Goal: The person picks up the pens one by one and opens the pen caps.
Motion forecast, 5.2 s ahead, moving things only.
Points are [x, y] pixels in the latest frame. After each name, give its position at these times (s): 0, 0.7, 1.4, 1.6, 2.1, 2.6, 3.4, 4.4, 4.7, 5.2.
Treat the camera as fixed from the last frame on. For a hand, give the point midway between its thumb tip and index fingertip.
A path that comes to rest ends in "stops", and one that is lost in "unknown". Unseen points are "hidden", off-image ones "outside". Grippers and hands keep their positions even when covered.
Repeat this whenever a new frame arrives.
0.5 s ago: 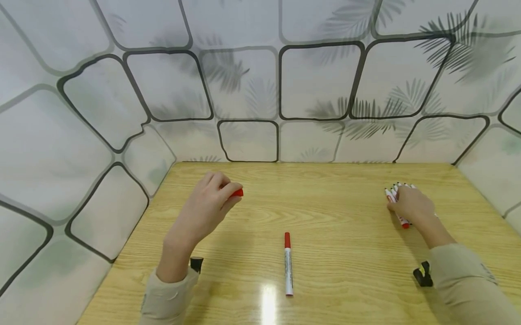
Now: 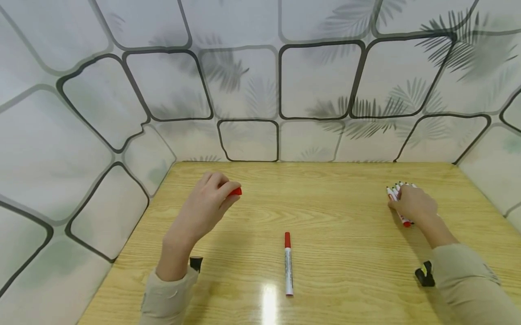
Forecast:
red marker cap: [236, 191] [230, 187] [209, 175] [202, 170] [185, 166] [185, 173] [192, 188] stops
left hand: [240, 196] [233, 190] [210, 174] [203, 171] [185, 169] [186, 175] [192, 188] [190, 184] [189, 178] [185, 177]
right hand: [394, 204] [390, 202] [359, 198] [352, 202] [346, 208] [345, 212] [345, 217] [310, 236] [296, 243] [280, 257]

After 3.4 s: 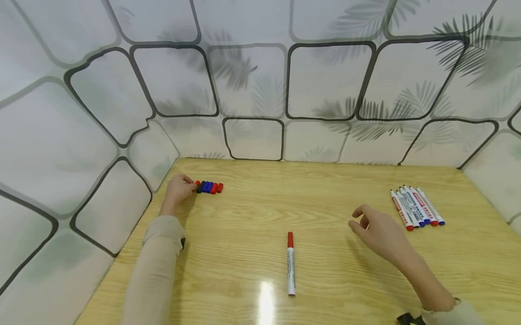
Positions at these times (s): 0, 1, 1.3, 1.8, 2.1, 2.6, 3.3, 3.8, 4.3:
white marker with red tip: [291, 268] [291, 268] [291, 268] [291, 268] [297, 266] [305, 256] [323, 231] [322, 242] [324, 240]
red marker cap: [290, 239] [290, 239] [290, 239] [290, 236] [287, 238] [286, 240] [301, 214] [301, 231] [302, 231]
left hand: [195, 185] [193, 181] [193, 175] [189, 175] [194, 177] [206, 174] [280, 203] [298, 230] [300, 232]
right hand: [350, 219] [315, 237] [300, 244] [284, 257] [289, 261] [300, 252] [318, 227] [314, 237] [315, 239]

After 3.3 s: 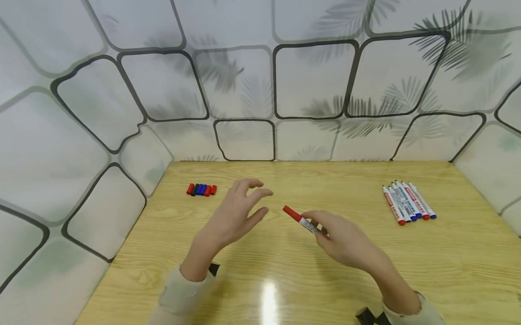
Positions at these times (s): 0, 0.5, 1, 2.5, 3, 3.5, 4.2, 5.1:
white marker with red tip: [313, 228] [312, 240] [314, 238] [309, 243] [310, 247] [353, 201] [393, 185] [394, 194]
red marker cap: [291, 213] [292, 230] [293, 230] [289, 237] [288, 240] [220, 192] [230, 183] [228, 184]
left hand: [269, 202] [287, 229] [290, 230] [286, 241] [281, 235] [224, 196] [229, 187] [228, 191]
right hand: [308, 224] [304, 235] [305, 237] [313, 247] [309, 248] [356, 207] [393, 189] [390, 194]

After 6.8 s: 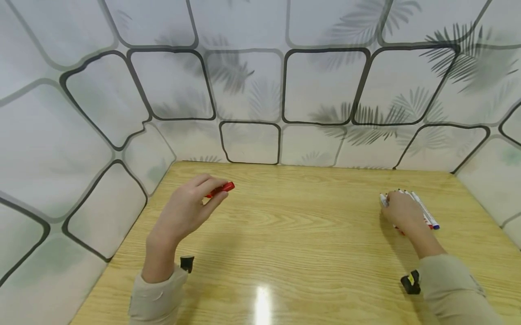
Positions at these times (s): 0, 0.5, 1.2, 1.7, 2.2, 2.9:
red marker cap: [228, 187] [227, 185] [212, 178] [202, 170] [184, 161] hidden
left hand: [229, 193] [227, 191] [220, 177] [200, 174] [182, 163] unknown
right hand: [385, 206] [389, 209] [375, 201] [360, 203] [355, 203] unknown

